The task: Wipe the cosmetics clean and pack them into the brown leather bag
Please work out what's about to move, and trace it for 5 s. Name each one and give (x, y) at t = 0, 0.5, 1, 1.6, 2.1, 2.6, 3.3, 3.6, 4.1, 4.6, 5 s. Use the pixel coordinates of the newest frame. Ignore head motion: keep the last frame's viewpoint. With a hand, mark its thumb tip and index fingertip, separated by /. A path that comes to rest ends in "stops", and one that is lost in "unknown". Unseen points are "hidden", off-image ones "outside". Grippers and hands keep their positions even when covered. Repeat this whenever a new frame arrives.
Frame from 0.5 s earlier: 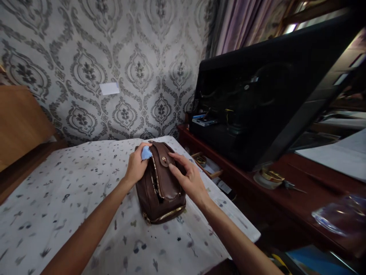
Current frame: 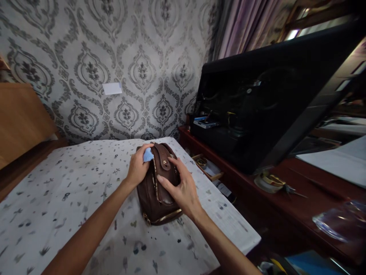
blue cleaning cloth: (148, 155) (109, 172) (97, 185) stops
left hand: (147, 158)/(154, 147) (116, 172)/(112, 158) (148, 160)/(148, 146) (146, 153)/(152, 142) (145, 152)/(151, 143) (146, 151)/(151, 144) (146, 152)/(151, 143) (144, 151)/(148, 141) (145, 148)/(143, 148) (145, 143)/(144, 143) (146, 141)/(144, 141)
right hand: (159, 176)/(166, 159) (160, 176)/(165, 160) (155, 172)/(165, 153) (152, 172)/(159, 151) (158, 167)/(166, 154) (157, 171)/(161, 156) (155, 168)/(160, 147) stops

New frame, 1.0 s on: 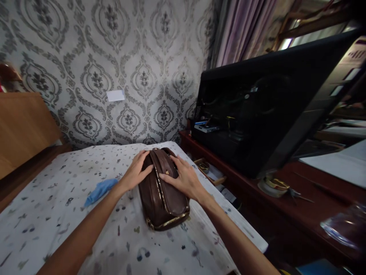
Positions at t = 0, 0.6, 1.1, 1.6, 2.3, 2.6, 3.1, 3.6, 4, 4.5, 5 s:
left hand: (151, 164)/(151, 151) (149, 157)/(155, 147) (148, 156)/(154, 148) (148, 156)/(154, 148) (148, 156)/(153, 147) (147, 155)/(151, 146) (147, 152)/(146, 153) (148, 148)/(146, 148) (149, 145)/(147, 145) (160, 142)/(158, 142) (159, 139)/(158, 138)

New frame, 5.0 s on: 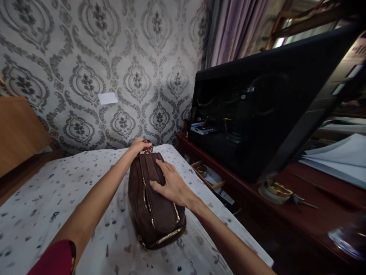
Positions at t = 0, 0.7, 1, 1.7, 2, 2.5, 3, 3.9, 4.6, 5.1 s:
left hand: (153, 143)/(152, 143) (141, 149)/(141, 147) (141, 148)/(140, 147) (153, 145)/(152, 145) (155, 144)/(154, 142) (155, 150)/(150, 149) (139, 149)/(137, 150) (140, 158)/(135, 162) (158, 152)/(152, 155) (160, 156)/(155, 160)
right hand: (150, 182)/(154, 161) (151, 181)/(155, 160) (153, 182)/(153, 161) (152, 185)/(152, 166) (152, 184)/(153, 166) (152, 183)/(153, 164) (149, 186)/(147, 173) (148, 185)/(149, 169) (156, 189)/(156, 175) (153, 194)/(153, 177)

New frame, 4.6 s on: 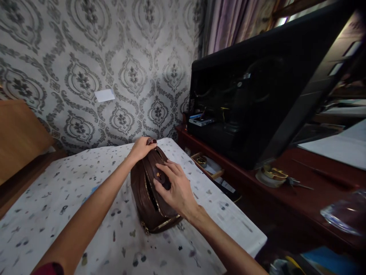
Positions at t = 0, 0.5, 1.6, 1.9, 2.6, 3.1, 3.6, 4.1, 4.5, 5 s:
left hand: (156, 145)/(151, 148) (159, 149)/(154, 152) (138, 154)/(137, 157) (141, 158)/(137, 163) (161, 163)/(160, 158) (163, 162)/(163, 157) (149, 188)/(170, 170) (148, 176)/(165, 167) (147, 176)/(162, 168) (148, 179)/(162, 169)
right hand: (156, 179)/(155, 166) (153, 183)/(153, 169) (151, 187)/(156, 165) (152, 186)/(156, 165) (164, 182)/(161, 171) (172, 179)/(165, 175) (173, 180)/(164, 174) (174, 178)/(166, 173) (168, 192)/(161, 190) (178, 191)/(172, 174)

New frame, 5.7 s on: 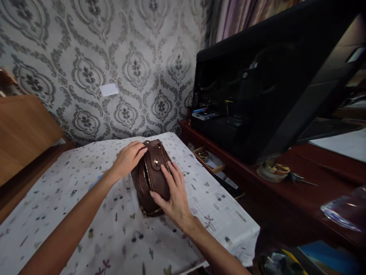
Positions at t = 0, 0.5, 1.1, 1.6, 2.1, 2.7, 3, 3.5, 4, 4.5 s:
left hand: (146, 148)/(146, 152) (143, 149)/(140, 152) (149, 156)/(151, 152) (159, 155)/(160, 147) (160, 145)/(157, 149) (167, 151)/(160, 157) (164, 162)/(166, 158) (162, 163)/(164, 159) (163, 160)/(164, 156) (148, 155)/(142, 160)
right hand: (153, 190)/(161, 165) (152, 190)/(163, 166) (152, 190)/(161, 168) (154, 193)/(160, 171) (157, 191)/(159, 173) (158, 192)/(160, 172) (161, 191)/(165, 170) (175, 184)/(173, 166) (163, 190)/(162, 173) (163, 189)/(159, 175)

